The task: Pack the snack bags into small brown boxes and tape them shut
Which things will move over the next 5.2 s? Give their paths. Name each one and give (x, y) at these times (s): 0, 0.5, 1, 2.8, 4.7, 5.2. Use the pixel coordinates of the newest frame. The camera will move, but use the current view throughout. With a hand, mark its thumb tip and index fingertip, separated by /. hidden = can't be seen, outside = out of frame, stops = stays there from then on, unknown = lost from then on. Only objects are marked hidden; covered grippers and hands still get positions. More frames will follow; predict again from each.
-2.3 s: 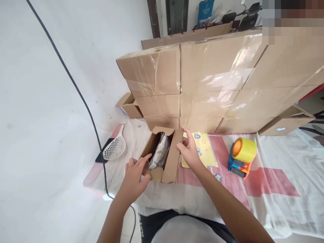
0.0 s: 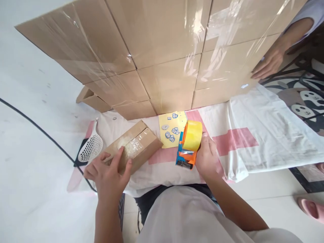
orange and blue tape dispenser with yellow roll: (189, 144) (179, 143) (181, 141) (195, 125) (189, 152) (190, 158)
left hand: (128, 160)/(120, 151) (172, 160)/(175, 170) (176, 163)/(174, 167) (172, 167)/(173, 176) (182, 168)/(184, 178) (186, 175)/(191, 184)
right hand: (204, 132)/(194, 143) (191, 133)/(186, 146) (193, 134)/(189, 147) (213, 108)/(206, 121) (194, 139)/(196, 143) (194, 143)/(198, 150)

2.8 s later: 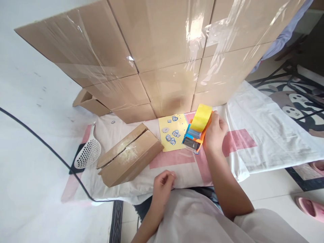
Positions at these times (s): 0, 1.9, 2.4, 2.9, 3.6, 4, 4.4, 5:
orange and blue tape dispenser with yellow roll: (198, 127) (192, 153) (193, 158) (197, 155) (214, 127) (212, 124) stops
strip of clear tape: hidden hidden hidden (184, 176) (164, 170) (161, 168) (142, 174) (113, 162)
left hand: (174, 170)/(176, 179) (185, 171)/(188, 181) (191, 178)/(195, 187) (184, 180)/(183, 180) (170, 169)/(167, 163) (164, 171)/(165, 165) (148, 178)/(148, 172) unknown
right hand: (215, 110)/(208, 123) (196, 141)/(197, 144) (196, 145)/(200, 152) (207, 141)/(204, 145) (226, 112)/(222, 123) (167, 168)/(167, 166) (144, 170)/(151, 174) (126, 135)/(138, 138)

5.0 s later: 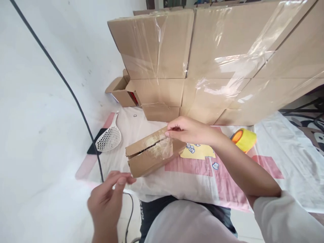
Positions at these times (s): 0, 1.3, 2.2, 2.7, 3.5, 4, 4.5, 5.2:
small brown box with tape marks: (153, 151) (154, 149) (150, 143) (153, 147) stops
strip of clear tape: (149, 155) (155, 139) (151, 134) (153, 136) (150, 139) stops
small blue and white cartoon sticker: (196, 128) (196, 128) (196, 128) (196, 129) (196, 139) (198, 141) (198, 143) (201, 145)
right hand: (167, 133)/(177, 139) (193, 121)/(190, 121) (201, 134)/(198, 129) (199, 130)/(197, 130) (198, 142)/(197, 141) (203, 141)/(200, 144) (201, 143)/(199, 146) (203, 144)/(204, 149)

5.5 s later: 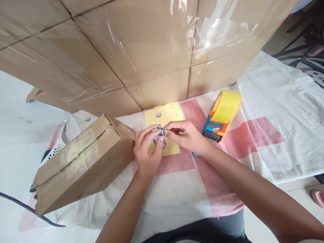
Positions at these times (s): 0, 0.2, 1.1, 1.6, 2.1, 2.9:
small brown box with tape marks: (84, 164) (84, 164) (84, 164) (84, 164) (86, 160) (79, 183)
small blue and white cartoon sticker: (162, 131) (159, 133) (156, 133) (163, 133) (157, 138) (133, 168)
left hand: (162, 137)/(163, 132) (161, 138)/(159, 134) (153, 136)/(155, 135) (159, 139)/(160, 133) (123, 152)/(93, 128) (110, 192)/(96, 173)
right hand: (164, 133)/(164, 138) (163, 136)/(161, 141) (167, 130)/(172, 129) (160, 133)/(170, 138) (159, 137)/(160, 142) (135, 168)/(137, 167)

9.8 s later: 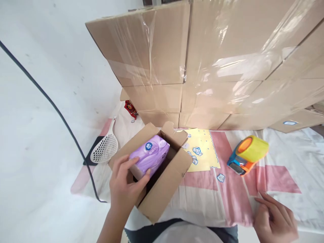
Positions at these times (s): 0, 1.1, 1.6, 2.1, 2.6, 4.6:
purple soft packet: (149, 156) (153, 158) (153, 157) (154, 157) (157, 155) (160, 168)
small brown box with notched flaps: (153, 171) (151, 168) (155, 168) (155, 167) (152, 166) (158, 181)
left hand: (144, 166)/(137, 158) (153, 166)/(145, 162) (154, 164)/(143, 160) (152, 165)/(144, 162) (151, 167)/(148, 169) unknown
right hand: (262, 205)/(256, 201) (264, 207)/(258, 203) (262, 206)/(259, 203) (260, 204)/(261, 200) (216, 189)/(214, 185) (180, 162)/(175, 152)

